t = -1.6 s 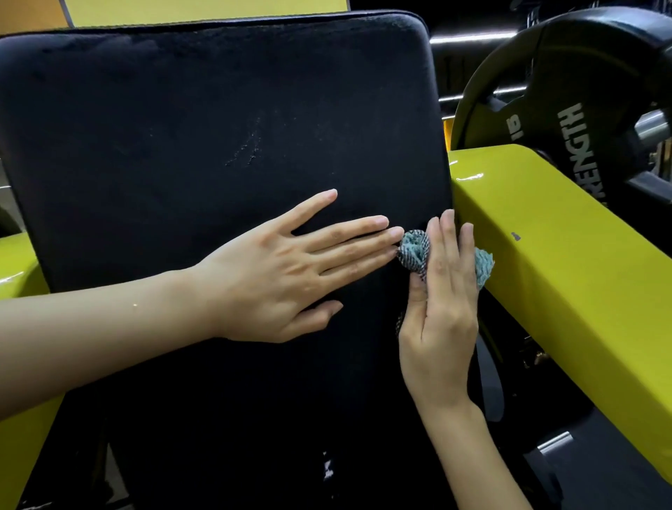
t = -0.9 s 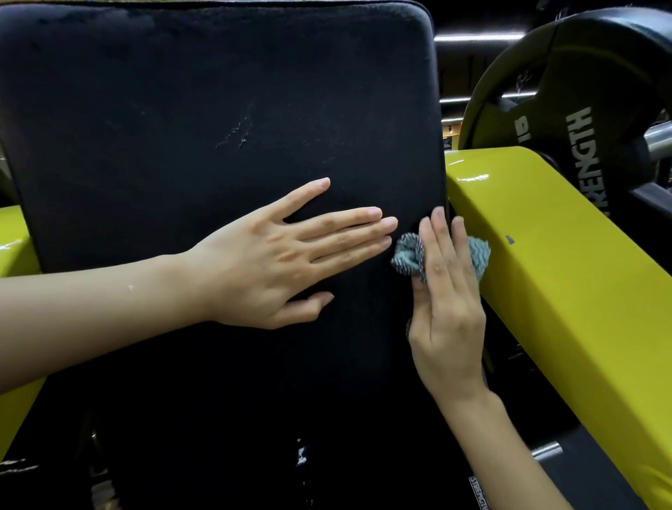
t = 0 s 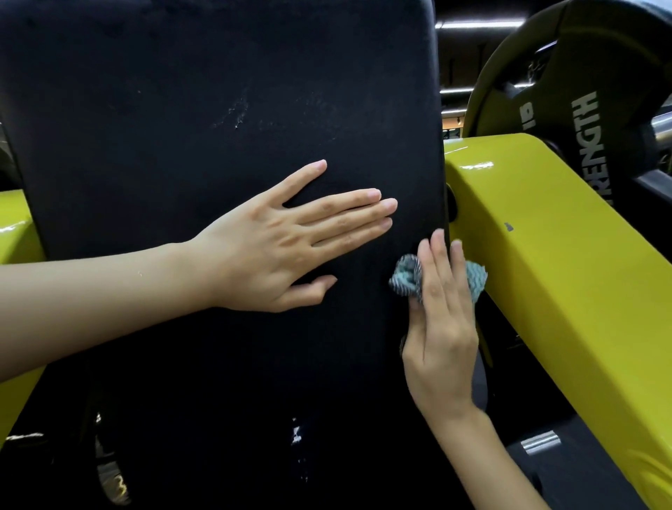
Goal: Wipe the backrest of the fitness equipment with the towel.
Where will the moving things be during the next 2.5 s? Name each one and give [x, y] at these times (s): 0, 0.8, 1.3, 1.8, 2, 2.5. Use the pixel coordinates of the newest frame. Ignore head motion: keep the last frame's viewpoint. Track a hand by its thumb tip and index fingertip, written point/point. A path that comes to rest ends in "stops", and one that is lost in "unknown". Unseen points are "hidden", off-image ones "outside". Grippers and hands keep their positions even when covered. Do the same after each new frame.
teal and gray towel: [436, 279] [433, 335] [396, 372] [368, 389] [400, 363] [373, 392]
left hand: [336, 267]/[385, 207] [343, 267]/[389, 207] [344, 276]/[388, 211] [333, 307]/[384, 245] [335, 309]/[385, 245] [345, 308]/[394, 247]
right hand: [416, 289]/[429, 243] [410, 340]/[433, 299] [366, 375]/[401, 336] [344, 391]/[381, 355] [378, 363]/[418, 332] [345, 390]/[388, 358]

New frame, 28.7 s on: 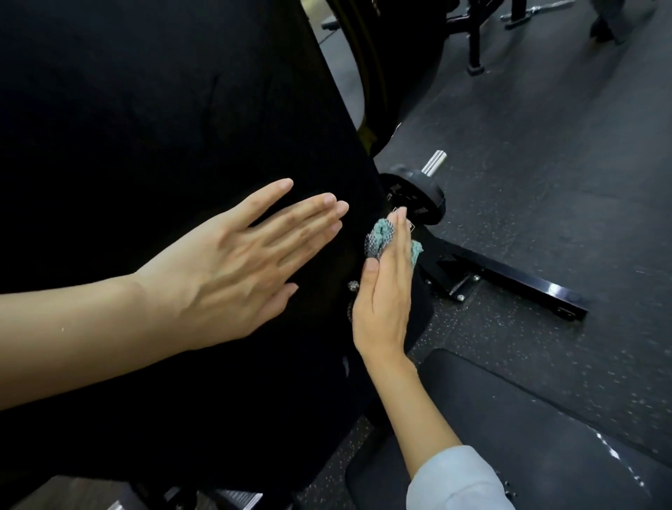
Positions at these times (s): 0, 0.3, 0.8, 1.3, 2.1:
teal and gray towel: [391, 243] [394, 247] [393, 231] [399, 271] [403, 301]
left hand: [290, 272]/[322, 207] [318, 272]/[351, 204] [341, 259]/[366, 194] [347, 299]/[353, 238] [352, 323]/[349, 274]
right hand: [379, 254]/[409, 216] [381, 258]/[404, 218] [377, 248]/[393, 201] [385, 283]/[389, 244] [392, 314]/[387, 285]

